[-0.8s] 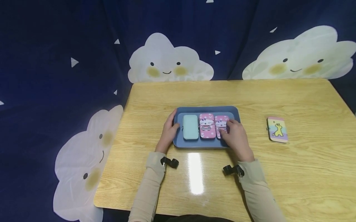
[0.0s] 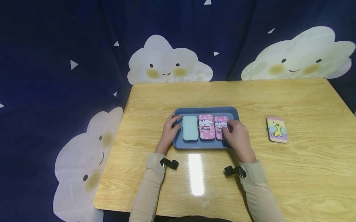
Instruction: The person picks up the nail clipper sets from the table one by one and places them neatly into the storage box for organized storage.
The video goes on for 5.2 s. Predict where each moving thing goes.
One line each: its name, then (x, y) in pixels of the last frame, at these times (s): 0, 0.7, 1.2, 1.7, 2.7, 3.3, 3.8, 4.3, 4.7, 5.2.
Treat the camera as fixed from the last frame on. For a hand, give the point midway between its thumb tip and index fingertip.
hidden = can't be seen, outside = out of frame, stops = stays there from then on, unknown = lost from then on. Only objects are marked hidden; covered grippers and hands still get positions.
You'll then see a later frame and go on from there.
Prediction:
pastel giraffe nail clipper case: (277, 129) (277, 129) (277, 129) (277, 129) (276, 128) (275, 128) (273, 129) (272, 129) (269, 127) (268, 126)
right hand: (227, 124) (239, 118) (247, 119) (263, 121) (275, 123) (273, 123) (275, 123) (275, 123) (270, 121) (269, 120)

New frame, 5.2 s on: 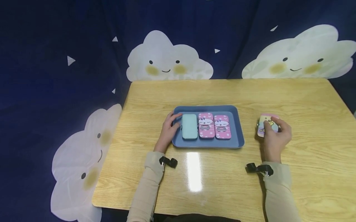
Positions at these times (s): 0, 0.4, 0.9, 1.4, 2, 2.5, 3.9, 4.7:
pastel giraffe nail clipper case: (268, 126) (264, 125) (257, 124) (251, 123) (242, 122) (235, 122) (223, 124) (223, 125)
right hand: (269, 120) (265, 118) (258, 117) (251, 117) (244, 116) (238, 116) (223, 120) (225, 120)

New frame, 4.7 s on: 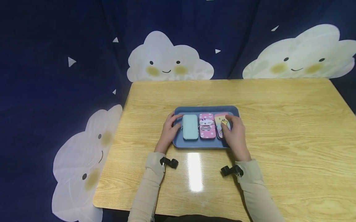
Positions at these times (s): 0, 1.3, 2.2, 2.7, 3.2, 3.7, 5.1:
right hand: (226, 120) (228, 121) (227, 123) (226, 123) (227, 123) (227, 123) (239, 119)

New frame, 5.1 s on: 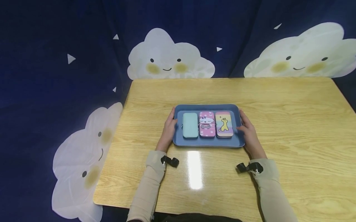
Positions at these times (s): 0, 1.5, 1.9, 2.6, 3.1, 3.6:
pastel giraffe nail clipper case: (224, 124) (224, 108) stops
blue plastic tray: (208, 126) (209, 109) stops
left hand: (177, 113) (179, 98) stops
right hand: (240, 118) (240, 103) stops

